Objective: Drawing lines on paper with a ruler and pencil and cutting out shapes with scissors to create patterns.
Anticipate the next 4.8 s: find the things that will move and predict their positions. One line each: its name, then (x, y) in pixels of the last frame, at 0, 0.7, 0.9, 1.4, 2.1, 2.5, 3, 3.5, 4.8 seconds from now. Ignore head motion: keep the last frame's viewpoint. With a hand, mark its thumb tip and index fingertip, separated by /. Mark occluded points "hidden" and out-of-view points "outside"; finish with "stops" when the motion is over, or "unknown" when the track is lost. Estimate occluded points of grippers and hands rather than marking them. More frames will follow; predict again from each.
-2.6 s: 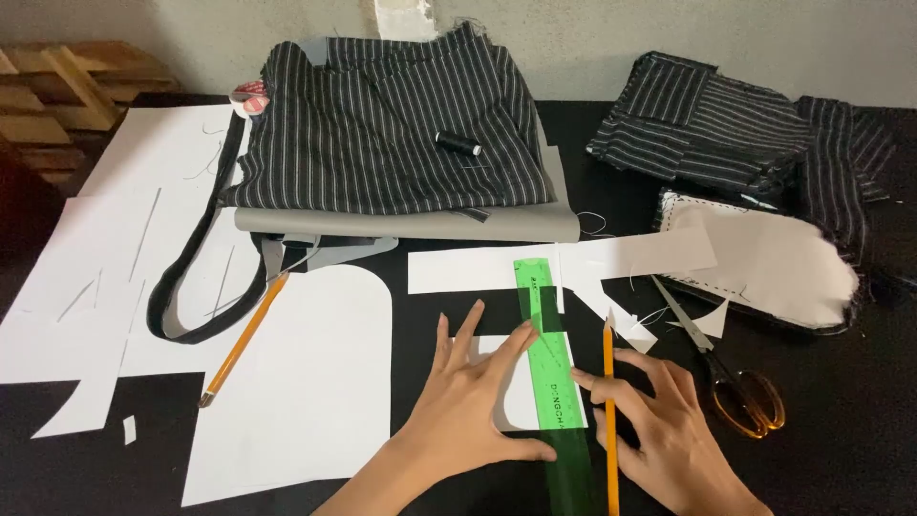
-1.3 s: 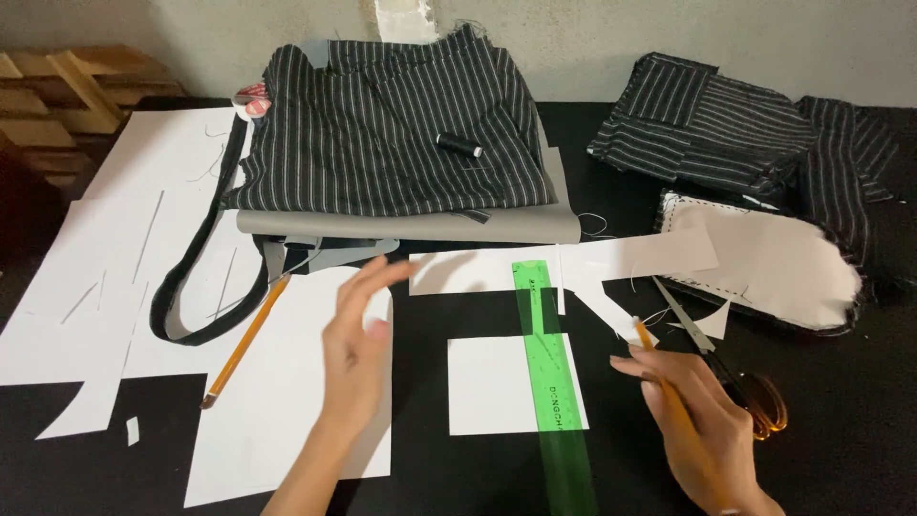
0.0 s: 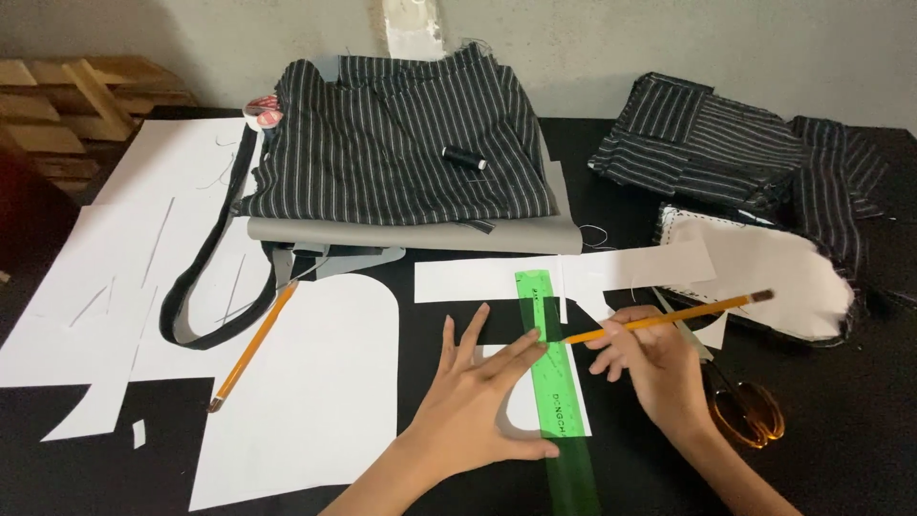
yellow pencil: (668, 317) (673, 311) (680, 317) (658, 382) (703, 387) (710, 347) (706, 331) (697, 343) (686, 396)
green transparent ruler: (557, 396) (558, 394) (557, 394) (559, 392) (564, 393) (568, 380) (571, 363) (569, 361) (569, 375)
left hand: (556, 461)/(544, 343) (559, 458)/(543, 344) (558, 460)/(544, 340) (559, 459)/(541, 332) (559, 457)/(548, 344) (560, 453)/(555, 339) (564, 452)/(560, 334) (564, 452)/(557, 333) (574, 452)/(552, 340)
right hand: (605, 325)/(596, 333) (614, 312)/(587, 348) (619, 314)/(587, 342) (621, 361)/(629, 365) (656, 344)/(612, 330) (634, 334)/(617, 327) (629, 330)/(617, 338) (619, 336)/(606, 327) (608, 379)/(599, 370)

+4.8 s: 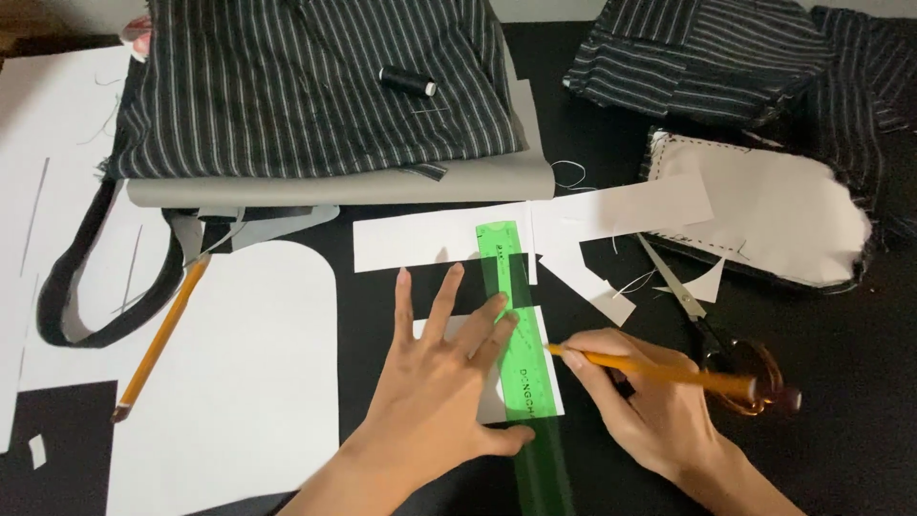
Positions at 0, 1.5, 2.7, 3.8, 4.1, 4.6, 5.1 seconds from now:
small white paper rectangle: (493, 373) (461, 388) (397, 294) (433, 316) stops
yellow pencil: (666, 373) (555, 361) stops
scissors with amber handles: (712, 340) (719, 336) (575, 344) (581, 349) stops
green transparent ruler: (524, 368) (474, 421) stops
left hand: (536, 445)/(510, 316) (442, 380)/(423, 349) (335, 289)/(311, 239) (378, 310)/(356, 258) stops
right hand: (575, 360)/(565, 348) (760, 384)/(749, 338) (577, 397)/(570, 377) (566, 418)/(570, 386) (570, 410)/(567, 386) (584, 370)/(572, 383) (568, 401)/(565, 384)

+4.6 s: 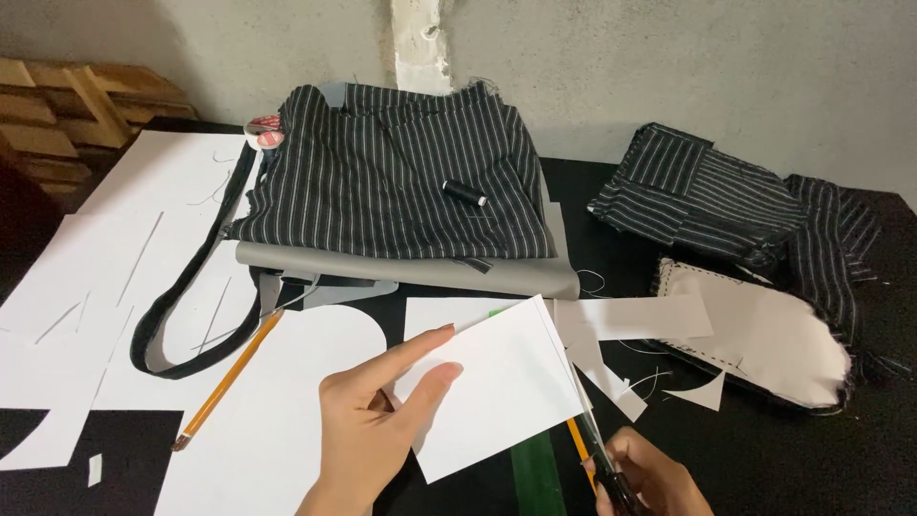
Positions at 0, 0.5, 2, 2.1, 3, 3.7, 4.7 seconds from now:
small white paper rectangle: (487, 388) (489, 390) (484, 389) (484, 389) (483, 395) (492, 411) (512, 431)
left hand: (455, 376)/(446, 333) (452, 374)/(446, 334) (449, 373)/(443, 334) (449, 372)/(443, 333) (465, 384)/(454, 331) (473, 395)/(467, 342) (494, 417)/(492, 366)
right hand: (599, 463)/(587, 475) (586, 489)/(582, 473) (616, 474)/(607, 481) (605, 488)/(600, 485) (594, 499)/(592, 483) (594, 501)/(592, 482) (599, 502)/(606, 485)

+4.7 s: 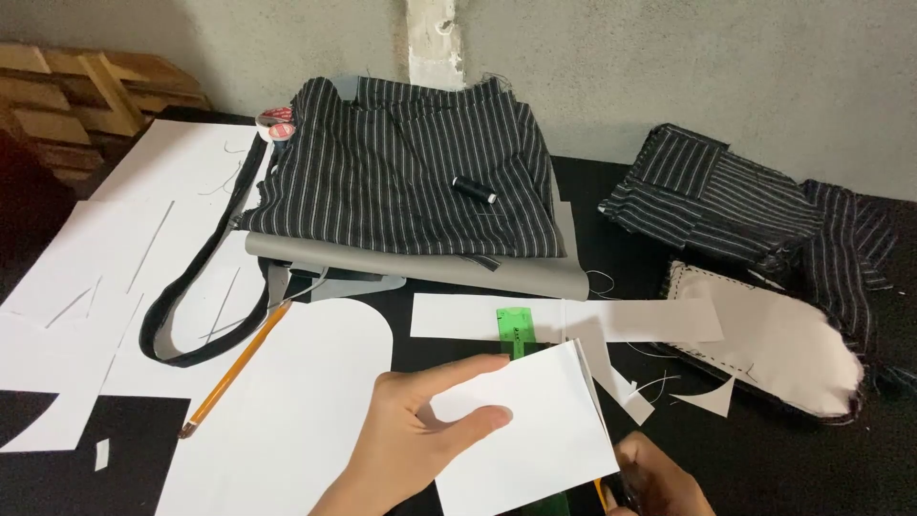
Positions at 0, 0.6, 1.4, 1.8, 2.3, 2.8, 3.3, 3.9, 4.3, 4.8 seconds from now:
small white paper rectangle: (521, 430) (527, 438) (498, 406) (500, 402) (537, 440) (464, 432) (295, 451) (300, 462) stops
scissors with amber handles: (608, 437) (608, 435) (659, 389) (675, 377) stops
left hand: (503, 416)/(502, 364) (509, 422)/(510, 372) (482, 395)/(467, 350) (485, 384)/(468, 348) (521, 418)/(507, 374) (409, 411)/(387, 405) (200, 455)/(214, 437) (205, 458)/(221, 443) (218, 468)/(236, 441) (214, 479)/(235, 448)
right hand: (604, 504)/(611, 487) (584, 500)/(604, 483) (674, 435)/(673, 384) (702, 418)/(701, 378) (601, 469)/(583, 447) (546, 457)/(534, 469) (342, 461)/(340, 484) (343, 476)/(374, 474) (335, 487)/(356, 401) (330, 498)/(354, 422)

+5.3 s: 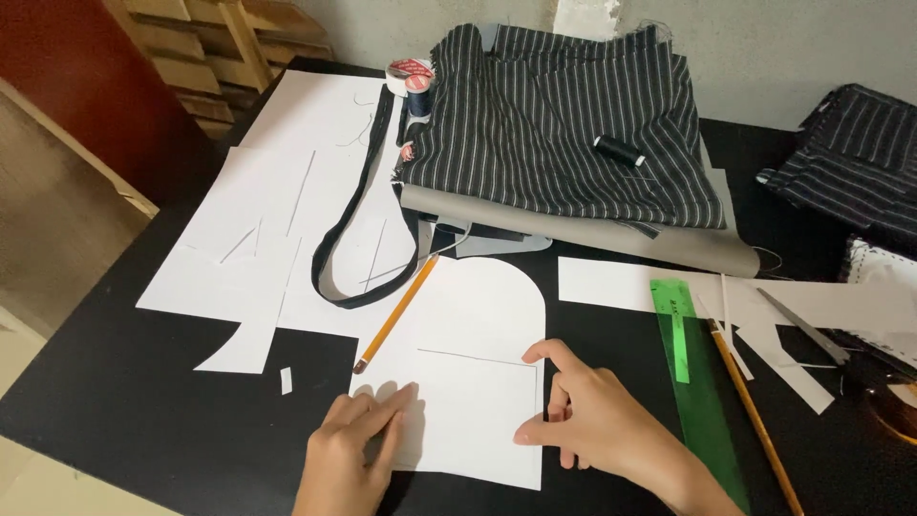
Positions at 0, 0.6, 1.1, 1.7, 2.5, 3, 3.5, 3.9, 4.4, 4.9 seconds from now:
small white paper rectangle: (473, 410) (507, 413) (520, 415) stops
arch-shaped white paper pattern: (461, 338) (487, 340) (498, 340) stops
left hand: (400, 417)/(412, 385) (418, 439)/(420, 400) (440, 445)/(437, 398) (439, 439)/(438, 402) (450, 444)/(449, 408) (457, 448)/(462, 408) (447, 445)/(448, 413) stops
right hand: (517, 439)/(520, 372) (577, 422)/(571, 377) (607, 424)/(583, 392) (615, 432)/(586, 402) stops

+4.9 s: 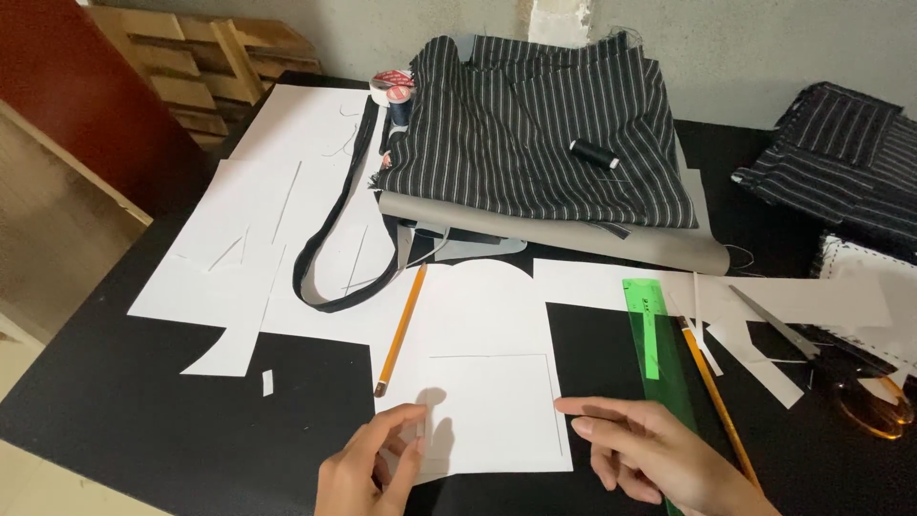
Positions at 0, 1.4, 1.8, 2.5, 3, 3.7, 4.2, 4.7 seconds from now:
small white paper rectangle: (491, 411) (491, 411) (491, 411) (491, 411) (496, 405) (529, 380) (622, 354) (602, 356)
scissors with amber handles: (822, 358) (822, 358) (822, 358) (822, 358) (822, 358) (822, 358) (823, 362) (856, 364)
left hand: (418, 441)/(422, 411) (414, 443)/(422, 413) (414, 443)/(422, 412) (475, 487)/(457, 335) (480, 466)/(472, 345) (510, 335)/(496, 290) (590, 305)/(578, 294) (592, 312)/(593, 286)
right hand: (584, 423)/(556, 401) (584, 421)/(557, 399) (584, 423)/(556, 399) (770, 373)/(739, 368) (839, 385)/(821, 378) (843, 397)/(859, 369) (835, 413)/(852, 386) (863, 395)/(866, 372)

